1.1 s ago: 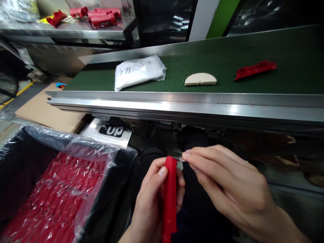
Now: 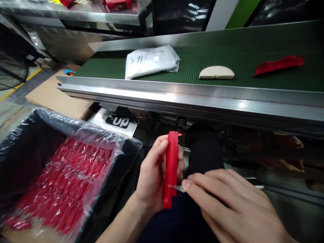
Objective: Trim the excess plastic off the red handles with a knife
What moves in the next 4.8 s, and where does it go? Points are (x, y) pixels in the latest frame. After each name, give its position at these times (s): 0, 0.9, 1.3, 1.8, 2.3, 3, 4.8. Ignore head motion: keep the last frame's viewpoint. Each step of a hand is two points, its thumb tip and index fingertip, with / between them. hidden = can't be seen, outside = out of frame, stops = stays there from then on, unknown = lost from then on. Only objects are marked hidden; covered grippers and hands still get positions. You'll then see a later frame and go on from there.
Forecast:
red plastic handle: (171, 169) (162, 186) (161, 185) (163, 186) (173, 194) (164, 202) (207, 29)
craft knife with pale handle: (186, 189) (195, 155) (197, 155) (200, 156) (202, 143) (211, 154) hidden
left hand: (167, 140)/(175, 144) (178, 166)/(174, 161) (176, 168)/(174, 164) (178, 169)/(180, 167) (177, 176)/(192, 174) (167, 169)/(198, 186) (217, 31)/(210, 26)
right hand: (202, 195)/(184, 188) (199, 166)/(182, 155) (198, 166)/(182, 155) (209, 170)/(193, 156) (213, 162)/(202, 148) (215, 168)/(192, 163) unknown

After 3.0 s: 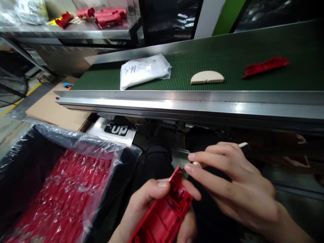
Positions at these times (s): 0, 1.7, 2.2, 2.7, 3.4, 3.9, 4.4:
red plastic handle: (162, 215) (193, 40) (203, 59) stops
red plastic handle: (266, 66) (266, 66) (266, 66) (275, 114) (186, 164) (172, 163) (171, 156)
craft knife with pale handle: (205, 162) hidden hidden outside (222, 194) (210, 195) (199, 175)
left hand: (164, 179)/(194, 196) (202, 42)/(196, 38) (261, 47)/(253, 40) (284, 109)/(308, 91) (170, 157)/(169, 145) (153, 159)/(152, 149) (155, 159)/(154, 152)

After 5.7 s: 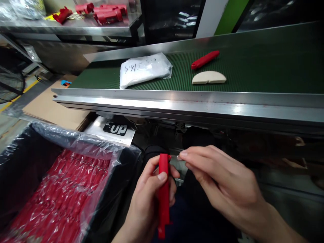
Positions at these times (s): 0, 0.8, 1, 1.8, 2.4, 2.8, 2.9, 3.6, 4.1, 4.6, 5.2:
red plastic handle: (164, 194) (166, 201) (163, 198) (155, 175) (163, 200) (163, 203) (162, 205) (167, 211) (168, 210) (172, 211) (165, 213)
craft knife with pale handle: (183, 159) (183, 166) (191, 174) (197, 204) (197, 164) (195, 159) (195, 167) (201, 157) (205, 164) (213, 169) (199, 169)
left hand: (167, 170)/(173, 163) (161, 169)/(175, 168) (158, 165)/(168, 165) (151, 149)/(158, 148) (184, 188)/(171, 177) (180, 194)/(175, 183) (177, 197)/(176, 183) (175, 207)/(182, 192) (168, 186)/(180, 186) (173, 182)/(193, 205) (165, 184)/(185, 213)
right hand: (197, 168)/(182, 160) (194, 178)/(179, 167) (193, 185)/(176, 174) (204, 210)/(181, 207) (199, 178)/(182, 168) (209, 172)/(193, 162) (207, 179)/(187, 168) (208, 172)/(193, 160) (203, 177)/(186, 170) (210, 180)/(195, 173) (196, 181)/(180, 174)

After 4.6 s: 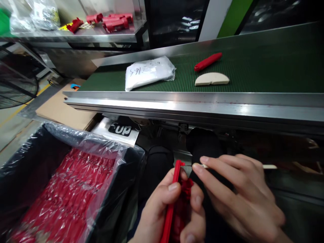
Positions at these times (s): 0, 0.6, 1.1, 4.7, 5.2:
red plastic handle: (175, 205) (168, 207) (168, 207) hidden (155, 155)
craft knife with pale handle: (215, 166) (203, 166) (204, 166) (251, 81) (251, 81)
small clear plastic bag: hidden hidden hidden (157, 104) (163, 149)
left hand: (176, 177)/(195, 198) (168, 180)/(187, 206) (169, 181)/(189, 207) unknown
right hand: (213, 177)/(197, 169) (198, 179)/(183, 170) (200, 180)/(185, 169) (153, 95)/(158, 94) (165, 147)/(167, 146)

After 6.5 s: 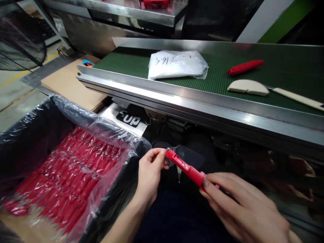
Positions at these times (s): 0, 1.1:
red plastic handle: (187, 169) (193, 165)
small clear plastic bag: (183, 161) (188, 156)
left hand: (166, 151)/(167, 153) (173, 150)/(174, 152)

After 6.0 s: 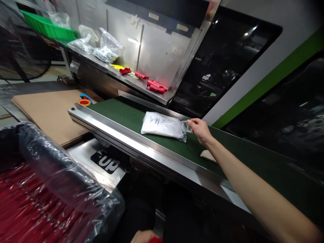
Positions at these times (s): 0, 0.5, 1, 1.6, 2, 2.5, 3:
small clear plastic bag: (183, 124) (193, 160) outside outside outside outside (167, 240)
right hand: (186, 120)/(186, 122) (194, 159)/(191, 158) outside outside outside outside outside

